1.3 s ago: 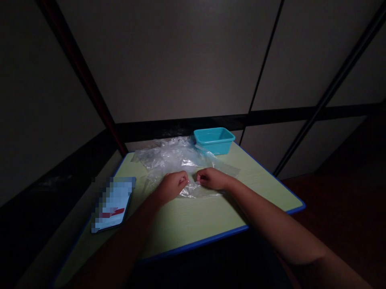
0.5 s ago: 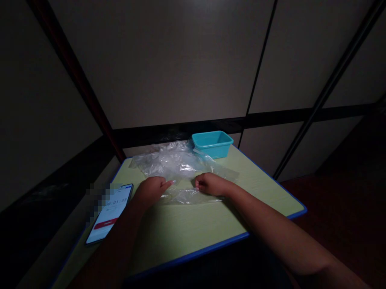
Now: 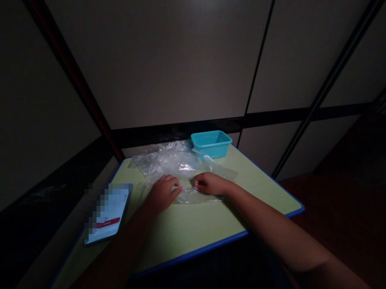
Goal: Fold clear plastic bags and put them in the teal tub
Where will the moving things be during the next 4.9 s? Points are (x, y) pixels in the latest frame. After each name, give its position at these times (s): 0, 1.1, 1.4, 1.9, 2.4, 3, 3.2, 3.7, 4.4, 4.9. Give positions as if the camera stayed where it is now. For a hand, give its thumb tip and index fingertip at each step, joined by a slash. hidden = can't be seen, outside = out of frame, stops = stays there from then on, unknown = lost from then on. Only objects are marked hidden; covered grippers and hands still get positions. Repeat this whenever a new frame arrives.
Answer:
left hand: (181, 187)/(179, 188) (179, 185)/(180, 187) (180, 186)/(179, 190) (180, 188)/(177, 192) (183, 190)/(176, 197) (186, 192)/(183, 186) (199, 210)/(195, 188) (204, 216)/(193, 192) (192, 223)/(186, 191) (191, 224)/(188, 193)
right hand: (198, 188)/(196, 191) (196, 186)/(196, 189) (197, 186)/(196, 188) (197, 188)/(196, 190) (197, 188)/(196, 190) (198, 189)/(196, 190) (197, 188)/(196, 189) (198, 185)/(195, 186) (191, 204)/(185, 185) (192, 204)/(195, 184)

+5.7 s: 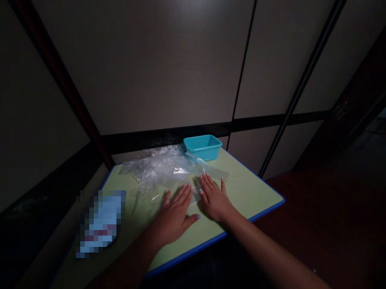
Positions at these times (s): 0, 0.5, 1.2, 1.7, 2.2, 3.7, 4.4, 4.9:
clear plastic bag: (183, 197) (182, 200) stops
left hand: (197, 215)/(194, 190) (216, 235)/(208, 198) (170, 230)/(168, 217) (160, 215)/(155, 219) (157, 221)/(153, 218) (164, 217)/(162, 208) (189, 207)/(193, 200) (181, 235)/(178, 213)
right hand: (201, 192)/(199, 177) (198, 201)/(195, 182) (197, 195)/(195, 182) stops

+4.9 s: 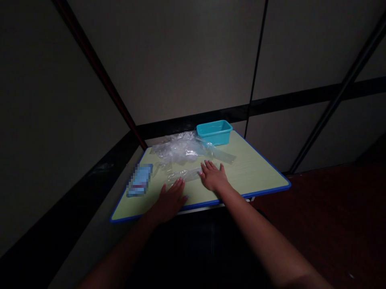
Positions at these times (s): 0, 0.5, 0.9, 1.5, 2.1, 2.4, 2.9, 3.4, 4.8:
left hand: (185, 197)/(185, 183) (176, 198)/(175, 186) (197, 187)/(196, 174) (200, 179)/(195, 169) (180, 183)/(175, 173) (192, 176)/(189, 163) (189, 173)/(186, 161) (188, 174)/(190, 164) (149, 149)/(161, 150)
right hand: (200, 171)/(202, 164) (200, 172)/(202, 163) (201, 172)/(202, 164) (202, 173)/(202, 162) (200, 173)/(201, 162) (200, 173)/(201, 162) (196, 171)/(197, 156) (185, 176)/(189, 165) (222, 135)/(213, 138)

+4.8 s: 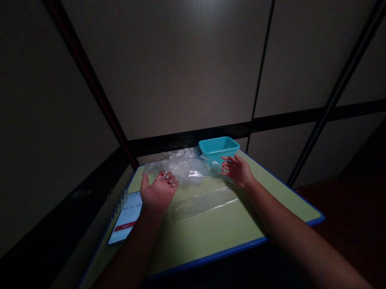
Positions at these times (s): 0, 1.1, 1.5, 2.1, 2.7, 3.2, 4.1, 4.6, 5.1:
left hand: (147, 172)/(163, 174) (157, 173)/(160, 187) (136, 171)/(147, 188) (146, 171)/(158, 188) (158, 171)/(158, 188) (152, 172)/(164, 180) (196, 207)/(196, 191) stops
right hand: (233, 154)/(224, 157) (234, 154)/(225, 157) (250, 150)/(241, 154) (249, 150)/(244, 160) (241, 153)/(237, 160) (231, 157)/(231, 165) (206, 181)/(202, 177) (203, 205)/(198, 187) (220, 199)/(214, 183)

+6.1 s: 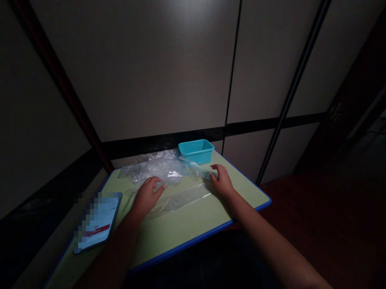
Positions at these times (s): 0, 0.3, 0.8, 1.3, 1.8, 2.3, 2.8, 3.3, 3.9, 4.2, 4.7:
left hand: (163, 186)/(162, 184) (171, 195)/(169, 190) (177, 202)/(174, 185) (172, 196)/(168, 189) (175, 205)/(167, 197) (174, 206)/(167, 198) (169, 190)/(164, 191) (156, 179)/(157, 182) (163, 189)/(169, 189) (164, 190)/(169, 193) (164, 186)/(167, 192)
right hand: (211, 174)/(210, 168) (211, 174)/(210, 172) (198, 190)/(194, 176) (205, 185)/(203, 180) (203, 189)/(204, 180) (203, 189)/(204, 183) (205, 180)/(204, 179) (209, 177)/(207, 172) (211, 174)/(210, 168) stops

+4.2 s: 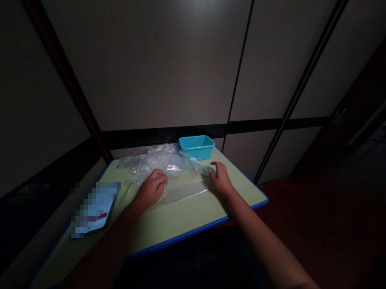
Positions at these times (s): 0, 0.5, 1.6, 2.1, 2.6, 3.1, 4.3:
left hand: (163, 183)/(168, 186) (163, 179)/(165, 185) (163, 177)/(167, 177) (163, 176)/(167, 176) (168, 180)/(170, 178) (176, 193)/(175, 179) (178, 197)/(175, 182)
right hand: (211, 171)/(209, 165) (209, 171)/(209, 166) (208, 172)/(208, 168) (208, 172)/(208, 168) (208, 172)/(208, 168) (207, 173)/(206, 171) (192, 197)/(188, 179)

